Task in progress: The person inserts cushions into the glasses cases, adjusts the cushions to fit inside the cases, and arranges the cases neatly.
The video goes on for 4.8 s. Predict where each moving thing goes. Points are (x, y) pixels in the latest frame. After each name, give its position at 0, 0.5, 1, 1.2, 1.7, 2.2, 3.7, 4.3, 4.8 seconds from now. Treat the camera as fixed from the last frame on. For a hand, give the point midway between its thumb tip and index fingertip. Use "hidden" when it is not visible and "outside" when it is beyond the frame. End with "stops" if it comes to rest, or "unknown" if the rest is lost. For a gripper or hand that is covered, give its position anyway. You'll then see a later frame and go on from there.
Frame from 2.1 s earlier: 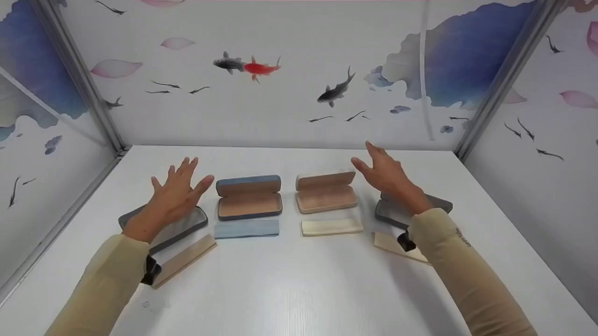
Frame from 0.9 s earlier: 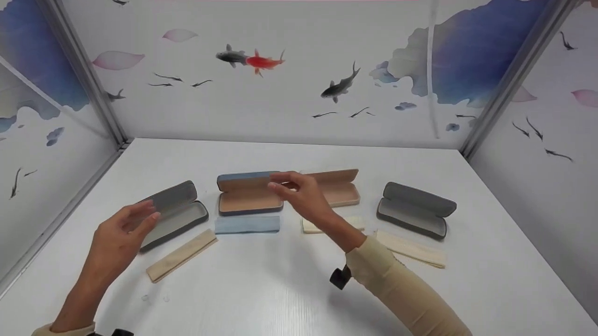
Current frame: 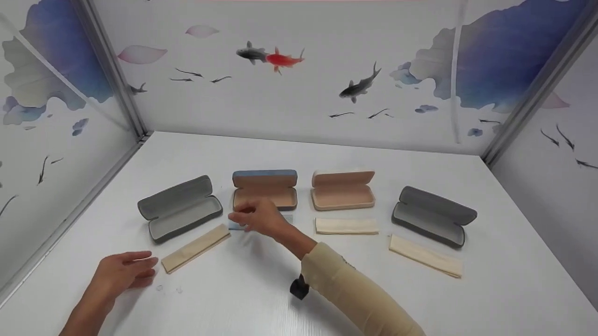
beige folded cloth: (195, 248) (196, 248) (194, 250) (193, 250) (191, 236) (185, 219) stops
left hand: (160, 257) (174, 261) (174, 262) (173, 258) (171, 243) (161, 224) (157, 223) (130, 208) (144, 200)
right hand: (236, 217) (230, 225) (227, 232) (227, 231) (226, 218) (219, 204) (214, 200) (214, 183) (214, 174)

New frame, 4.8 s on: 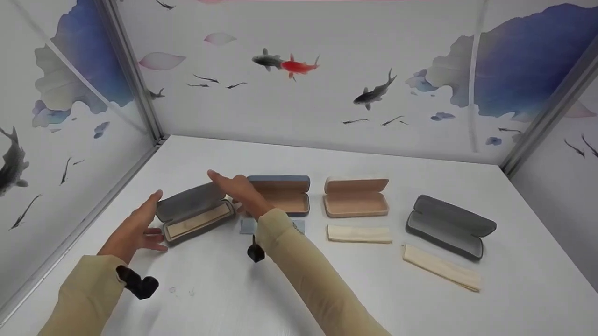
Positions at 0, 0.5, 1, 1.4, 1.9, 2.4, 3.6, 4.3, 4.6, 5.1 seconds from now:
left hand: (159, 202) (161, 206) (161, 207) (161, 209) (166, 212) (169, 216) (173, 223) (175, 225) (175, 227) (175, 230)
right hand: (228, 178) (225, 182) (228, 186) (231, 187) (230, 189) (227, 197) (230, 205) stops

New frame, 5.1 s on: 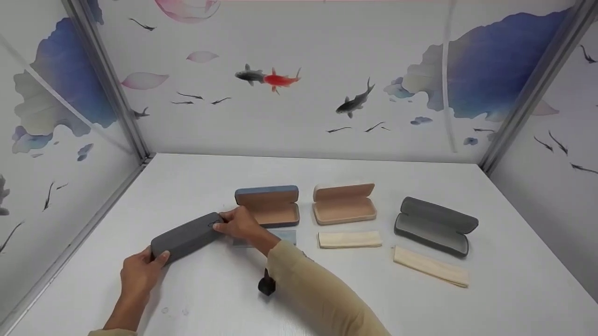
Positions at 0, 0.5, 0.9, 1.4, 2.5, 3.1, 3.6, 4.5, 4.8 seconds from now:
light blue folded cloth: (283, 237) (283, 237) (283, 237) (283, 237) (283, 237) (283, 237) (283, 237) (266, 239) (267, 239)
left hand: (166, 248) (167, 251) (160, 244) (169, 233) (241, 210) (242, 220) (238, 230) (238, 235) (241, 239)
right hand: (222, 220) (222, 220) (221, 218) (234, 212) (294, 204) (301, 222) (301, 230) (296, 233) (297, 235)

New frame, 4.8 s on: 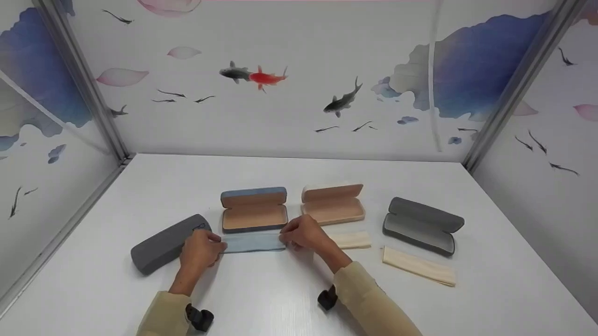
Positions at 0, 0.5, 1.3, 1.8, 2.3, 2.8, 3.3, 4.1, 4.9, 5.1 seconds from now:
light blue folded cloth: (254, 243) (254, 245) (254, 231) (255, 222) stops
left hand: (227, 243) (229, 243) (230, 231) (233, 222) (232, 216) (233, 214) (234, 215) (233, 216) (220, 205) (221, 200)
right hand: (285, 237) (288, 235) (286, 222) (285, 213) (285, 207) (286, 206) (288, 207) (287, 208) (293, 196) (291, 191)

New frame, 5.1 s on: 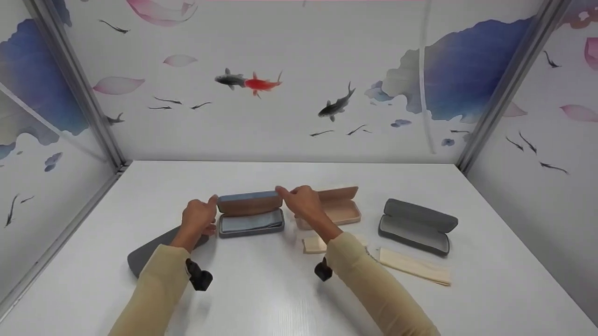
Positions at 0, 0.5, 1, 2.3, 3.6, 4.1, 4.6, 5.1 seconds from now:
left hand: (218, 205) (225, 201) (227, 202) (232, 212) (230, 221) (234, 230) (230, 221) (245, 216)
right hand: (287, 194) (288, 191) (283, 196) (282, 203) (283, 214) (284, 214) (289, 213) (314, 212)

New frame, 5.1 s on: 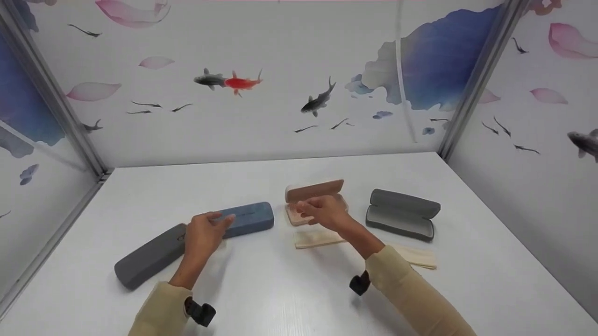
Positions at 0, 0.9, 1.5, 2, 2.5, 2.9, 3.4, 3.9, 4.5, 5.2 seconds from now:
cream folded cloth: (321, 239) (321, 239) (321, 239) (330, 238) (328, 231) (328, 222) (328, 213) (325, 205) stops
left hand: (233, 215) (287, 234) (301, 230) (303, 237) (304, 230) (300, 221) (300, 213) (296, 208) stops
right hand: (302, 208) (345, 219) (348, 224) (348, 231) (349, 225) (348, 217) (351, 208) (349, 198) stops

